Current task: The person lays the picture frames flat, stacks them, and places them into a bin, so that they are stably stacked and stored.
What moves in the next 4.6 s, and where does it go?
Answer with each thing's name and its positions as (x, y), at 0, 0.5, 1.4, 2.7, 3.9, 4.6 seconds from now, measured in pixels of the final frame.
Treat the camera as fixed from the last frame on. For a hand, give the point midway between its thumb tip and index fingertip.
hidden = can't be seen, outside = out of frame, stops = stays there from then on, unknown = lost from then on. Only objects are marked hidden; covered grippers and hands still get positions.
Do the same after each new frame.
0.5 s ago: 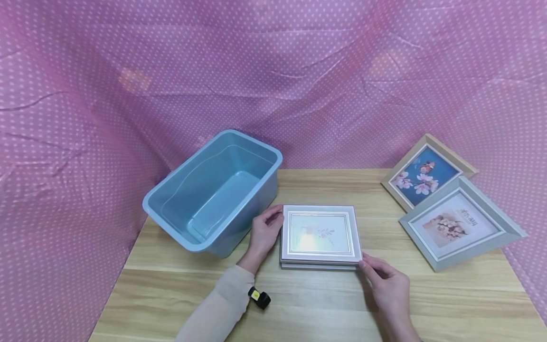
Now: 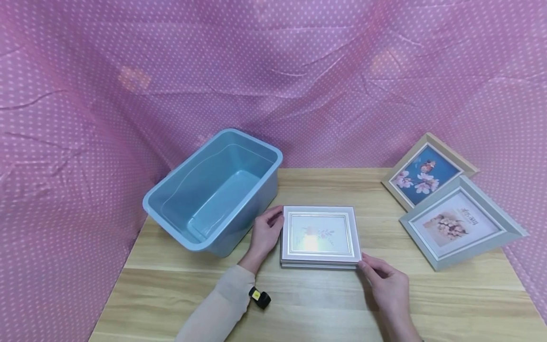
left hand: (279, 210) (279, 211) (280, 211) (283, 204) (309, 205) (323, 206)
right hand: (356, 258) (355, 259) (356, 259) (381, 240) (410, 237) (434, 235)

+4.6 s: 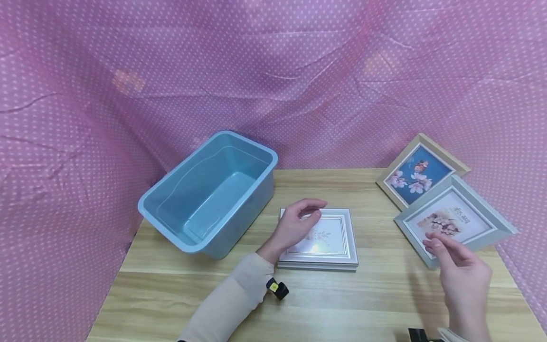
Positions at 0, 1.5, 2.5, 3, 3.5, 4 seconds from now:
gray-green picture frame with bouquet print: (448, 220) (448, 220) (448, 220) (448, 222) (454, 230) (452, 233)
left hand: (319, 208) (347, 212) (368, 216) (373, 214) (376, 215) (380, 217)
right hand: (427, 234) (477, 242) (491, 241) (481, 240) (502, 245) (503, 243)

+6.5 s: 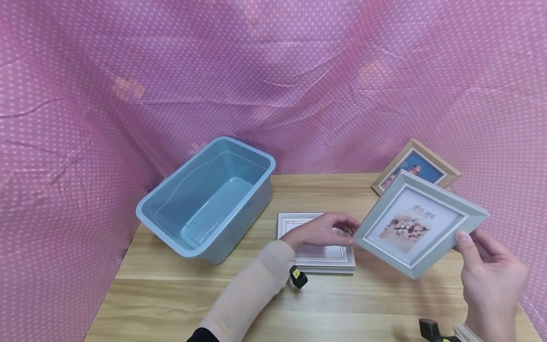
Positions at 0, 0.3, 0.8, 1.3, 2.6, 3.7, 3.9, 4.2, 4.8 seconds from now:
gray-green picture frame with bouquet print: (413, 225) (409, 223) (396, 219) (384, 221) (345, 219) (329, 222) (326, 224) (322, 226) (316, 231)
left hand: (354, 235) (348, 237) (336, 231) (326, 231) (287, 213) (279, 210) stops
right hand: (459, 226) (453, 224) (444, 218) (438, 218) (392, 228) (372, 243) (368, 245) (362, 249) (352, 256)

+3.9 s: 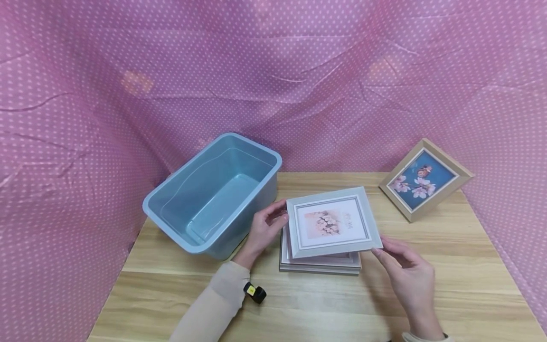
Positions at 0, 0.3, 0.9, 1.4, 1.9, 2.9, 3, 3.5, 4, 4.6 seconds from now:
gray-green picture frame with bouquet print: (332, 222) (328, 225) (321, 229) (320, 232) stops
left hand: (283, 208) (282, 209) (280, 209) (281, 211) (282, 212) (287, 203) (288, 203) (297, 199) (312, 198) (324, 199)
right hand: (374, 246) (368, 249) (357, 256) (354, 260) (353, 261) (395, 227) (399, 225) (420, 212) (436, 200) (449, 195)

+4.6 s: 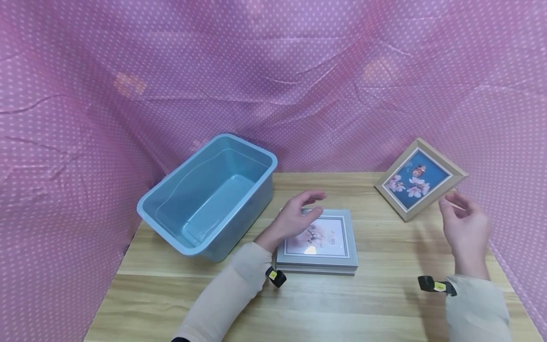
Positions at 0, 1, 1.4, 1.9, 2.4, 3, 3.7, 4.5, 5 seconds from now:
wooden picture frame with blue butterfly print: (417, 180) (417, 180) (415, 180) (414, 176) (409, 175) (399, 176) (386, 180) (372, 188) (365, 192)
left hand: (319, 200) (332, 202) (330, 201) (328, 199) (326, 198) (326, 197) (330, 194) (326, 189) (325, 191)
right hand: (443, 195) (433, 192) (434, 192) (437, 184) (437, 177) (429, 176) (415, 180) (400, 184) (394, 187)

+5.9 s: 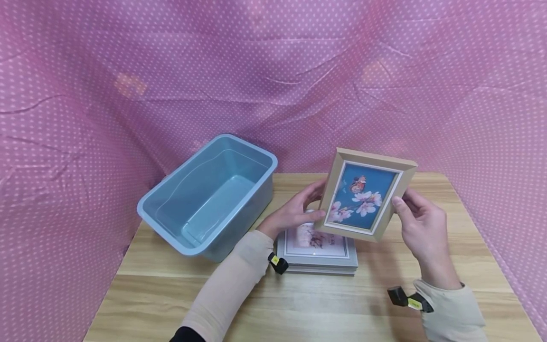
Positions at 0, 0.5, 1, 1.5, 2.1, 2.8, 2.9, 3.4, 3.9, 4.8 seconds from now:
wooden picture frame with blue butterfly print: (362, 196) (359, 198) (359, 200) (360, 198) (357, 197) (346, 201) (344, 202) (335, 203) (328, 209) (321, 218)
left hand: (324, 193) (321, 194) (322, 202) (317, 217) (312, 220) (292, 211) (289, 210) (281, 205) (275, 201) (273, 197)
right hand: (391, 190) (388, 191) (386, 193) (388, 192) (385, 193) (393, 189) (392, 191) (383, 205) (375, 219) (363, 240)

